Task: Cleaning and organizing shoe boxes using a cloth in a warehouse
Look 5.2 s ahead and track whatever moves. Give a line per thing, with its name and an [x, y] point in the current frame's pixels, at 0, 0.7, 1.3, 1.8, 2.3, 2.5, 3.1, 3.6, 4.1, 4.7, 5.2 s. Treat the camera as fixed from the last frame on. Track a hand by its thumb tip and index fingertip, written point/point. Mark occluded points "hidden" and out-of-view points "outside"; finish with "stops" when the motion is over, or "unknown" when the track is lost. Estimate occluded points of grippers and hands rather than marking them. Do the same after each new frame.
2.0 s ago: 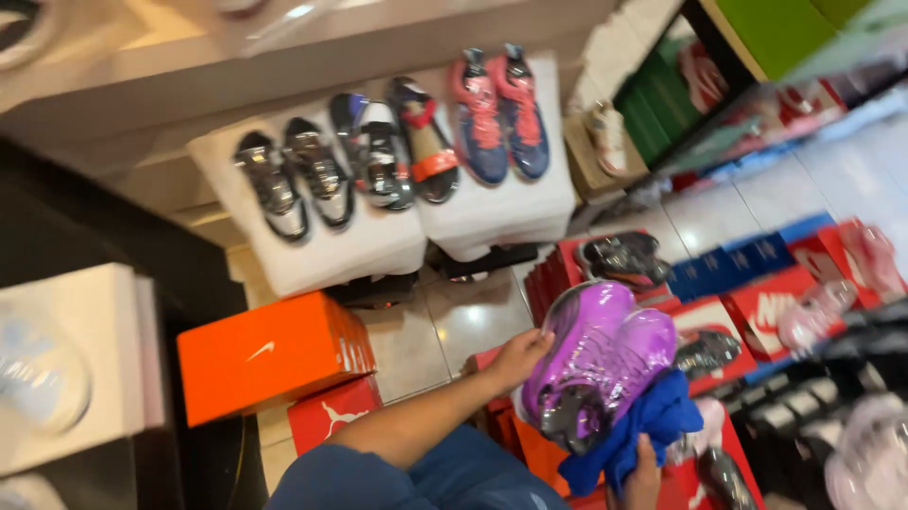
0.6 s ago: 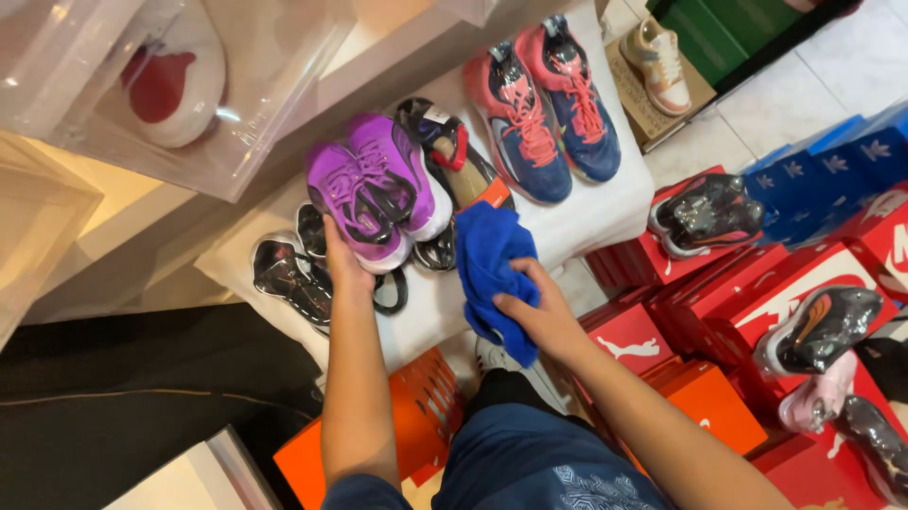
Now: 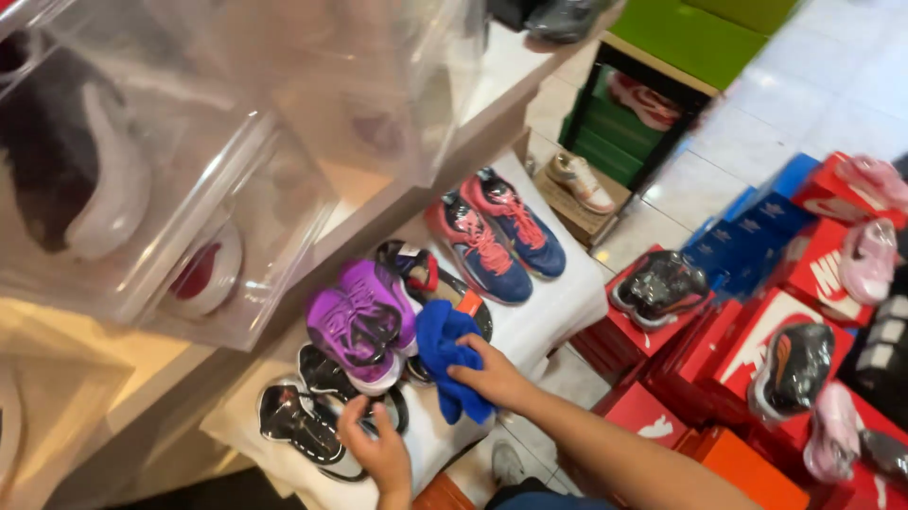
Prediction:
blue cleaning cloth: [451, 357] [677, 504] [649, 429] [590, 377] [595, 376] [598, 375] outside outside outside outside outside
red Puma shoe box with white logo: [643, 424] [643, 424] [643, 424] [580, 380] [575, 372] [582, 372] [765, 500] outside outside outside outside
left hand: [383, 406]/[368, 398] [613, 470]/[611, 466] [550, 442]/[542, 446] [555, 407]/[537, 412] [547, 392]/[528, 400] [540, 398]/[522, 403] [675, 463]/[655, 448] outside/[744, 490] [800, 509]/[762, 481] outside/[765, 484] [790, 504]/[754, 479]
right hand: [457, 372]/[455, 351] [676, 499]/[685, 481] [660, 439]/[655, 432] [596, 381]/[598, 379] [596, 379]/[596, 376] [607, 380]/[605, 376] outside outside outside outside [853, 503]/[848, 508]

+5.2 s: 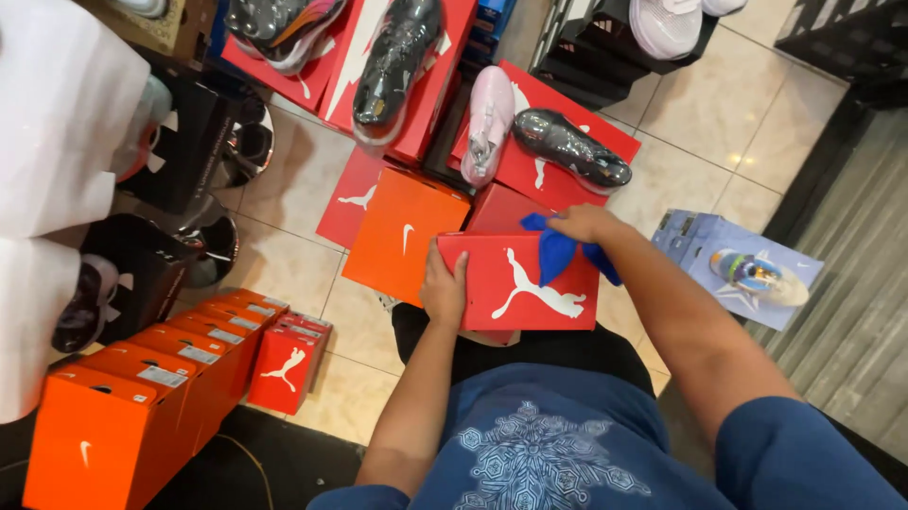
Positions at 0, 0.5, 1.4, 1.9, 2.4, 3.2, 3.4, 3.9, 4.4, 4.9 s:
blue cleaning cloth: [563, 248] [531, 280] [516, 270] [520, 285] [523, 277] [512, 258] [503, 275] [478, 264] [525, 256] [570, 249]
red Puma shoe box with white logo: [518, 282] [518, 284] [543, 277] [551, 278] [551, 278] [540, 276] [537, 270] [541, 272] [540, 279] [527, 287]
left hand: [464, 255]/[435, 240] [455, 255]/[439, 236] [465, 249]/[453, 226] [503, 298]/[514, 269] [504, 288]/[510, 256] [463, 267]/[453, 241] stops
right hand: [536, 223]/[550, 224] [520, 299]/[514, 272] [514, 301]/[502, 267] outside unknown

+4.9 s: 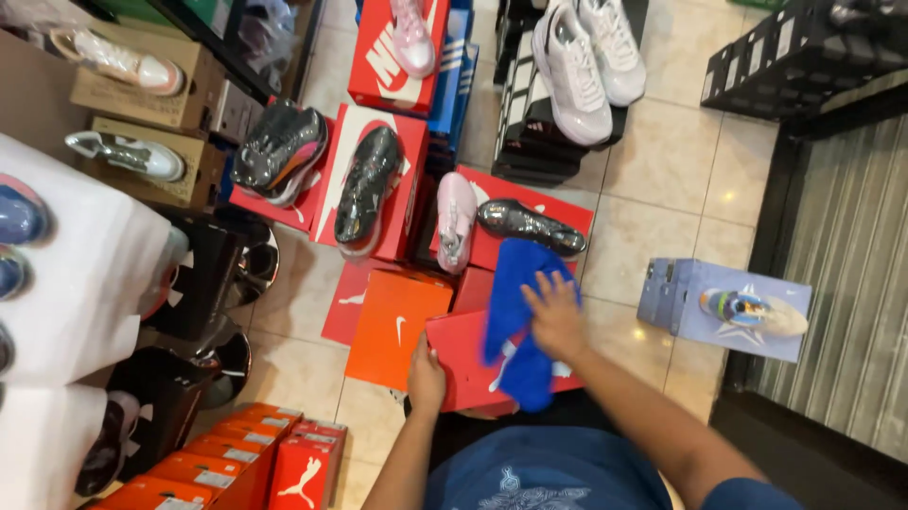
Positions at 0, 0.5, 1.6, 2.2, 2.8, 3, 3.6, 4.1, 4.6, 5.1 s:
blue cleaning cloth: [526, 317] [544, 316] [573, 362] [561, 398] [577, 362] [565, 376] [526, 401] [557, 355] [579, 442] [471, 401]
red Puma shoe box with white logo: [501, 357] [500, 352] [506, 344] [517, 345] [535, 342] [537, 332] [537, 330] [541, 328] [553, 332] [511, 357]
left hand: [434, 352]/[425, 329] [436, 353]/[426, 326] [439, 343]/[420, 312] [531, 319]/[510, 300] [538, 299]/[534, 273] [545, 298]/[538, 269] [546, 298]/[531, 266] [549, 298]/[532, 264] [552, 310]/[543, 274] [468, 409]/[455, 395]
right hand: [534, 319]/[516, 290] [543, 352]/[534, 320] [591, 337]/[588, 340] [596, 397]/[590, 399] [587, 355]/[589, 350] [585, 352]/[585, 346] [564, 383]/[546, 372] [600, 342]/[578, 336] [596, 419]/[577, 416] [533, 398]/[528, 358]

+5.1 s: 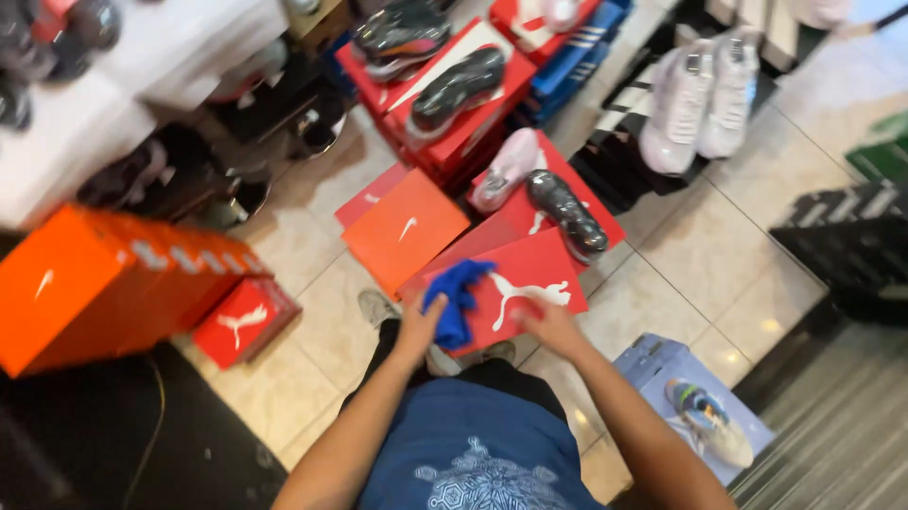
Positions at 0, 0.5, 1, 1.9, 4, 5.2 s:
blue cleaning cloth: [454, 299] [425, 299] [410, 288] [441, 270] [473, 364] [510, 277]
red Puma shoe box with white logo: [505, 292] [505, 287] [512, 284] [520, 295] [524, 302] [534, 284]
left hand: [449, 300]/[442, 289] [411, 284]/[418, 282] [420, 286]/[414, 285] [452, 275]/[439, 274] [478, 358]/[479, 353] [548, 281]/[525, 266]
right hand: [514, 315]/[527, 285] [531, 292]/[569, 237] [537, 290]/[579, 239] [539, 302]/[583, 257] [549, 304]/[590, 255] [570, 288]/[590, 231]

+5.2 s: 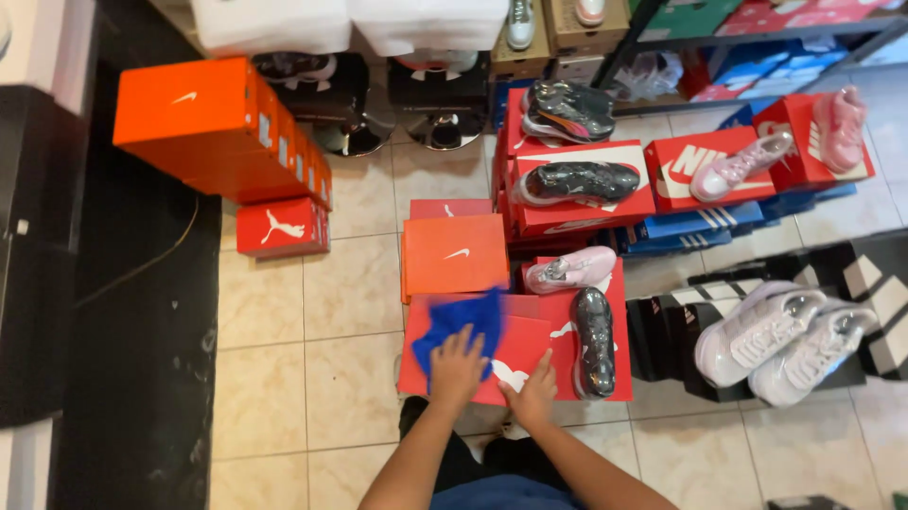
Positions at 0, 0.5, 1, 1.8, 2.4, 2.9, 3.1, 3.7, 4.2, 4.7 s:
blue cleaning cloth: [461, 331] [422, 308] [483, 308] [475, 312] [473, 308] [455, 379] [445, 415] [472, 393] [476, 403] [452, 399]
red Puma shoe box with white logo: [475, 354] [451, 361] [431, 345] [468, 354] [456, 356] [446, 357] [437, 368] [455, 361] stops
left hand: [485, 359]/[479, 332] [434, 311]/[427, 310] [483, 322]/[486, 301] [500, 310]/[485, 309] [486, 315]/[478, 303] [473, 380]/[499, 371] [460, 411]/[480, 402] [465, 423]/[487, 415] [458, 428]/[490, 441] [427, 421]/[458, 433]
right hand: [498, 381]/[549, 352] [481, 382]/[527, 351] [462, 375]/[509, 344] [469, 377]/[516, 346] [469, 374]/[524, 352] [462, 422]/[469, 402] [465, 437]/[472, 419] [449, 439]/[481, 433] stops

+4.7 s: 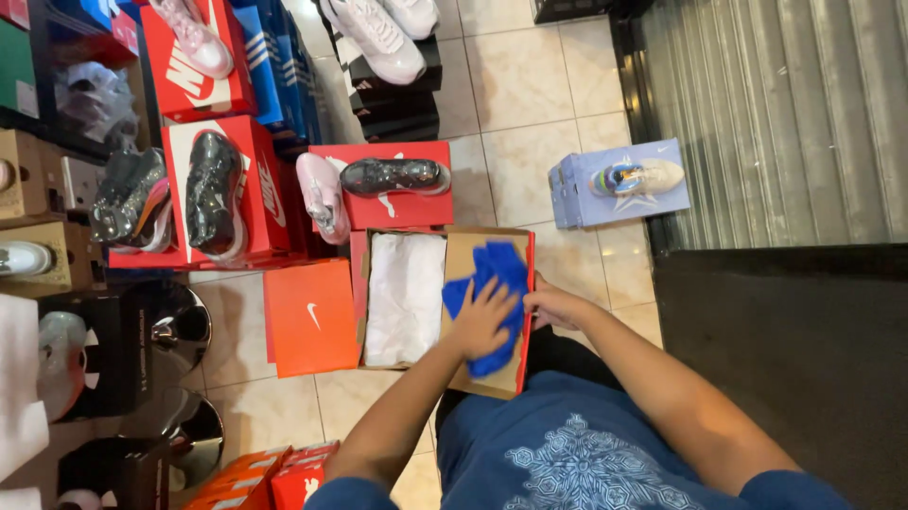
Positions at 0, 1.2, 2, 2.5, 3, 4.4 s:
blue cleaning cloth: [487, 305] [476, 331] [449, 328] [407, 446] [435, 345] outside
red Puma shoe box with white logo: [445, 306] [447, 302] [451, 300] [404, 305] [404, 268] outside
left hand: [510, 330]/[519, 296] [490, 354]/[506, 320] [430, 317]/[439, 305] [379, 402]/[392, 417] [392, 331]/[392, 339] outside
right hand: [523, 311]/[515, 276] [523, 307]/[519, 274] [517, 304]/[515, 277] [455, 260]/[448, 239] [428, 218]/[428, 188] [276, 493]/[261, 468]

